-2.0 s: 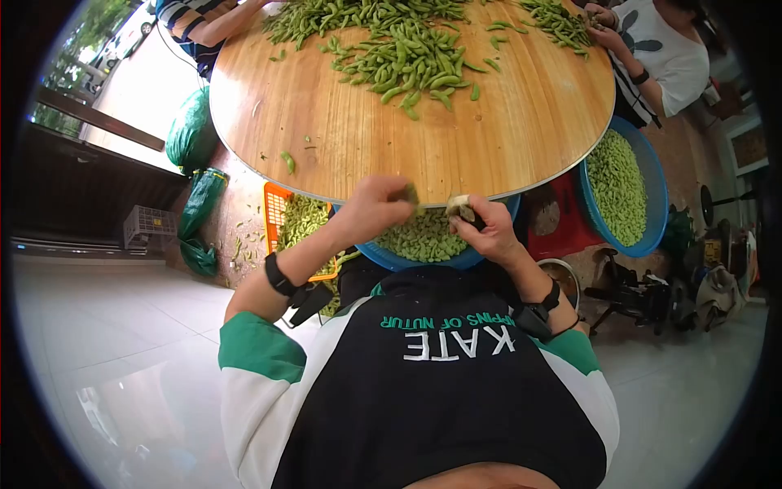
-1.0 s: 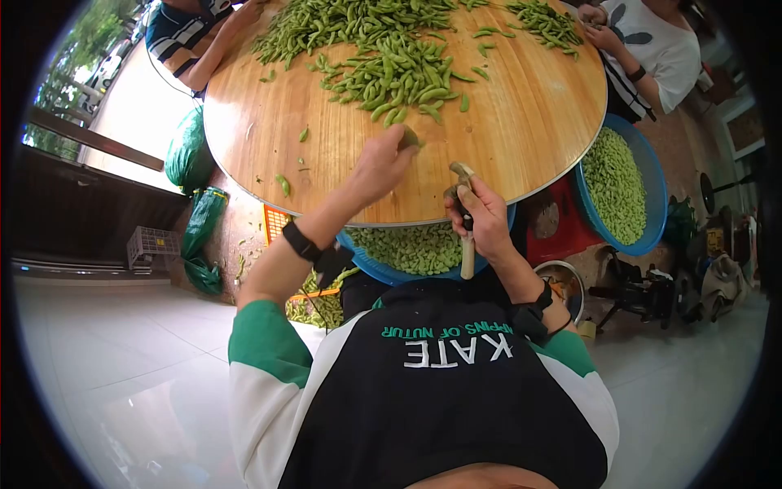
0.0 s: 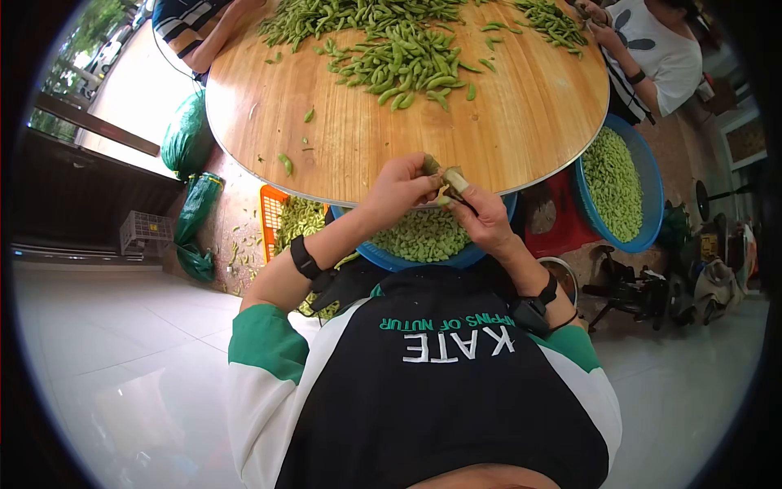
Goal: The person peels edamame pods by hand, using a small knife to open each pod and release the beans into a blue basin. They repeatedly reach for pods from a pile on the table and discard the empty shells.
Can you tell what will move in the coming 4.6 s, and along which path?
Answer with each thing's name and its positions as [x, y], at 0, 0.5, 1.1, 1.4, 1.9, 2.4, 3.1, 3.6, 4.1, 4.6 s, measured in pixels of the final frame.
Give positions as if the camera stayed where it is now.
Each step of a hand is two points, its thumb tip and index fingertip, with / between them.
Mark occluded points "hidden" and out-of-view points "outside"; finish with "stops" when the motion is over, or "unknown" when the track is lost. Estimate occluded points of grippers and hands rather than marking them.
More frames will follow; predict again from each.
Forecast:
small knife with cream handle: [464, 205] [479, 225] [464, 213] [462, 224] [469, 231] [473, 239] [474, 245] [476, 197] [472, 199] [456, 217]
green edamame pod: hidden [409, 98] [421, 129] [442, 150] [443, 157] [450, 159] [449, 160] [455, 179] [444, 192] [319, 119]
left hand: [440, 178]/[438, 183] [377, 139]/[371, 134] [411, 129]/[410, 135] [430, 157]/[429, 164] [429, 161]/[428, 163] [433, 158]/[434, 162] [439, 175]/[438, 175] [439, 194]/[433, 194] [427, 206]/[422, 202] [323, 136]/[330, 123]
right hand: [451, 203]/[447, 178] [463, 195]/[453, 180] [456, 162]/[438, 147] [458, 168]/[439, 166] [461, 176]/[438, 171] [469, 171]/[449, 168] [468, 178]/[448, 170] [452, 190]/[464, 166] [457, 200]/[461, 193] [439, 221]/[436, 216]

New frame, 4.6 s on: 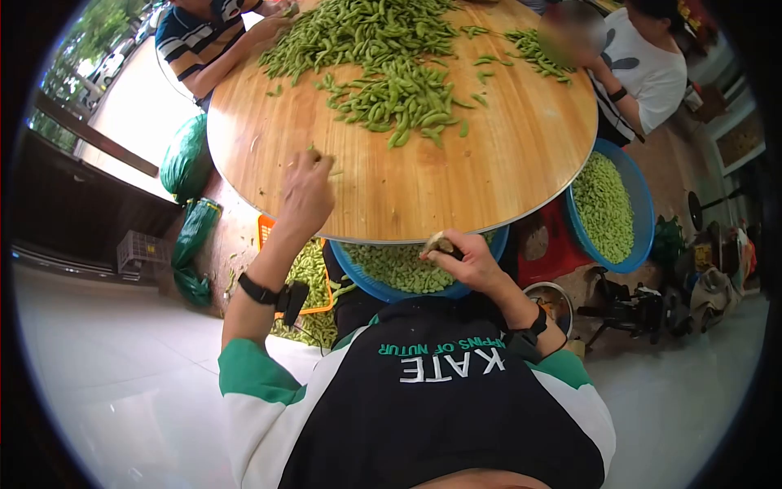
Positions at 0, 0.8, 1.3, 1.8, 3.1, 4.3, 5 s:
small knife with cream handle: [450, 252] [447, 250] [456, 259] [462, 253] [458, 271] [447, 229] [457, 255]
green edamame pod: [320, 159] [304, 194] stops
green edamame pod: hidden [389, 151] [430, 187] [428, 187] [434, 200] [378, 196] [336, 186]
left hand: [324, 174]/[331, 161] [379, 162]/[376, 158] [417, 200]/[418, 200] [414, 199]/[416, 201] [422, 214]/[428, 199] [359, 213]/[368, 199] [402, 182]/[404, 172]
right hand: [434, 256]/[431, 252] [435, 203]/[423, 191] [447, 203]/[430, 197] [456, 199]/[443, 181] [450, 207]/[433, 204] [435, 232]/[435, 222] [445, 209]/[432, 196]

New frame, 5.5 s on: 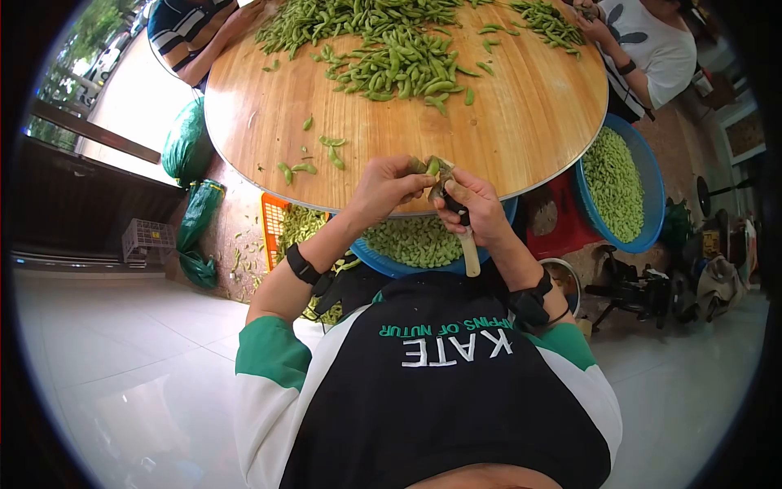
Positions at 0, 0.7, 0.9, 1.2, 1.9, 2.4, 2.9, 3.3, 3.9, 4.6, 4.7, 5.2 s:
small knife with cream handle: [466, 232] [469, 242] [469, 240] [462, 242] [462, 239] [456, 240] [460, 234] [472, 228] [457, 225] [479, 225] [480, 226] [466, 230]
green edamame pod: [434, 167] [434, 181] [438, 173] [431, 170] [431, 169] [432, 174] [450, 181] [452, 190] hidden hidden hidden hidden
green edamame pod: hidden hidden hidden hidden hidden hidden hidden hidden hidden [395, 92] [389, 114] [428, 150]
left hand: [429, 179]/[427, 183] [421, 183]/[426, 183] [427, 179]/[430, 181] [421, 178]/[424, 183] [420, 174]/[423, 181] [429, 188]/[424, 173] [444, 196]/[439, 187] [438, 204]/[439, 199] [321, 100]/[319, 91] [389, 106]/[386, 101] [390, 119]/[387, 110] [419, 158]/[414, 154]
right hand: [453, 183]/[433, 171] [455, 193]/[433, 181] [459, 186]/[437, 173] [450, 188]/[431, 175] [446, 184]/[430, 177] [446, 185]/[434, 182] [454, 185]/[451, 180] [454, 197]/[453, 190] [441, 234]/[433, 219] [462, 201]/[445, 185] [470, 189]/[453, 175] [457, 177]/[440, 166]

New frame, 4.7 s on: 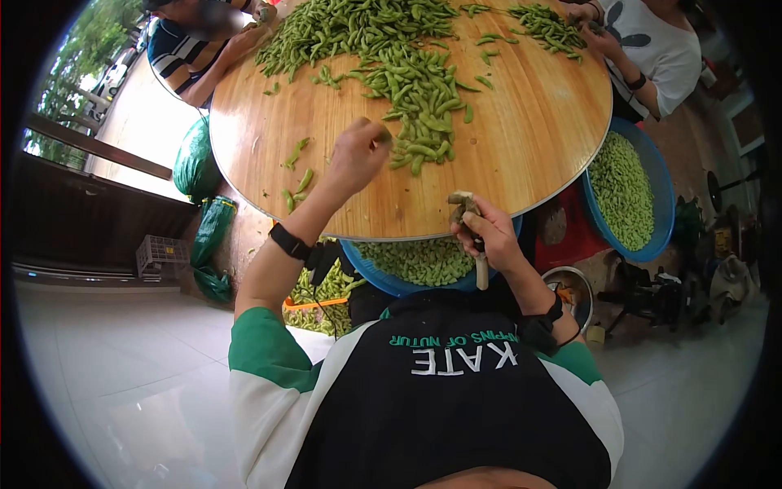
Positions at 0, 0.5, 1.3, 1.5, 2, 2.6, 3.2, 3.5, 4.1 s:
small knife with cream handle: [479, 252] [465, 257] [458, 265] [466, 267] [463, 262] [466, 261] [471, 264] [479, 263] [474, 233]
green edamame pod: [386, 139] [425, 176] [435, 199] [442, 201] [445, 200] [447, 215] [449, 219] [446, 224] [444, 231]
left hand: [387, 145]/[383, 136] [415, 186]/[412, 181] [421, 205]/[420, 200] [424, 206]/[424, 202] [427, 209]/[425, 214] [445, 227]/[435, 231] [443, 226]/[438, 239] [440, 230]/[439, 235] [442, 247]/[449, 230]
right hand: [468, 215]/[452, 200] [454, 204]/[438, 192] [445, 219]/[429, 208] [452, 216]/[433, 200] [452, 214]/[440, 209] [451, 214]/[448, 220] [454, 223]/[455, 228] [451, 229]/[456, 231] [458, 229]/[467, 224]

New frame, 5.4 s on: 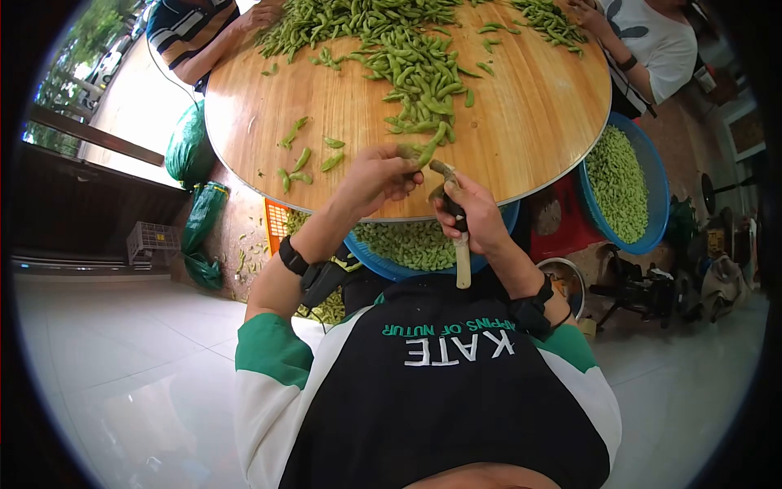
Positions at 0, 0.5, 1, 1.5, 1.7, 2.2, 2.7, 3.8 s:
small knife with cream handle: [462, 241] [461, 244] [464, 244] [471, 255] [468, 257] [469, 250] [488, 249] [464, 246]
green edamame pod: [426, 154] [435, 170] [441, 176] [440, 182] [438, 180] [439, 177] [454, 186] [351, 117]
green edamame pod: hidden [407, 149] [407, 149] [407, 149] [407, 149] [407, 149] [407, 149] [430, 174]
left hand: [414, 159]/[419, 163] [422, 178]/[425, 178] [420, 175]/[427, 176] [424, 193]/[425, 175] [430, 193]/[425, 184] [436, 179]/[440, 183] [442, 198]/[446, 181] [425, 189]/[421, 184]
right hand: [451, 182]/[434, 176] [448, 188]/[432, 184] [453, 190]/[437, 177] [453, 192]/[442, 192] [454, 193]/[441, 193] [447, 197]/[435, 193] [467, 200]/[450, 188] [444, 197]/[428, 187]

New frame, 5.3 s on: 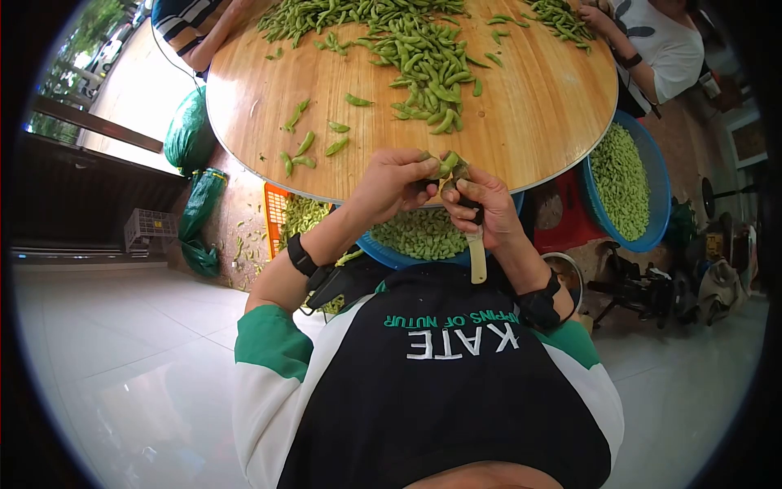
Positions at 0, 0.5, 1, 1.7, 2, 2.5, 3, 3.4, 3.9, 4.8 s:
small knife with cream handle: [475, 238] [470, 186] [477, 185] [485, 221] [485, 219] [479, 228] [483, 235] [479, 238] [481, 221] [473, 203]
green edamame pod: [448, 164] [448, 184] [432, 173] [325, 148] stops
green edamame pod: hidden hidden hidden [438, 121] [457, 135] [452, 154] [452, 160] [448, 158] [456, 170] [459, 187]
left hand: [433, 161]/[441, 174] [436, 192]/[434, 187] [412, 184]/[420, 176] [438, 135]/[433, 123] [450, 149]/[445, 144] [442, 164]/[444, 163] [436, 163]/[442, 163] [443, 167]/[438, 162] [442, 176]/[440, 181] [454, 198]/[449, 192]
right hand: [464, 181]/[448, 164] [459, 183]/[461, 163] [464, 187]/[468, 180] [477, 166]/[464, 159] [483, 157]/[470, 152] [469, 168]/[452, 163] [472, 171]/[451, 165] [471, 170]/[451, 161] [459, 176]/[455, 158] [465, 197]/[469, 183]

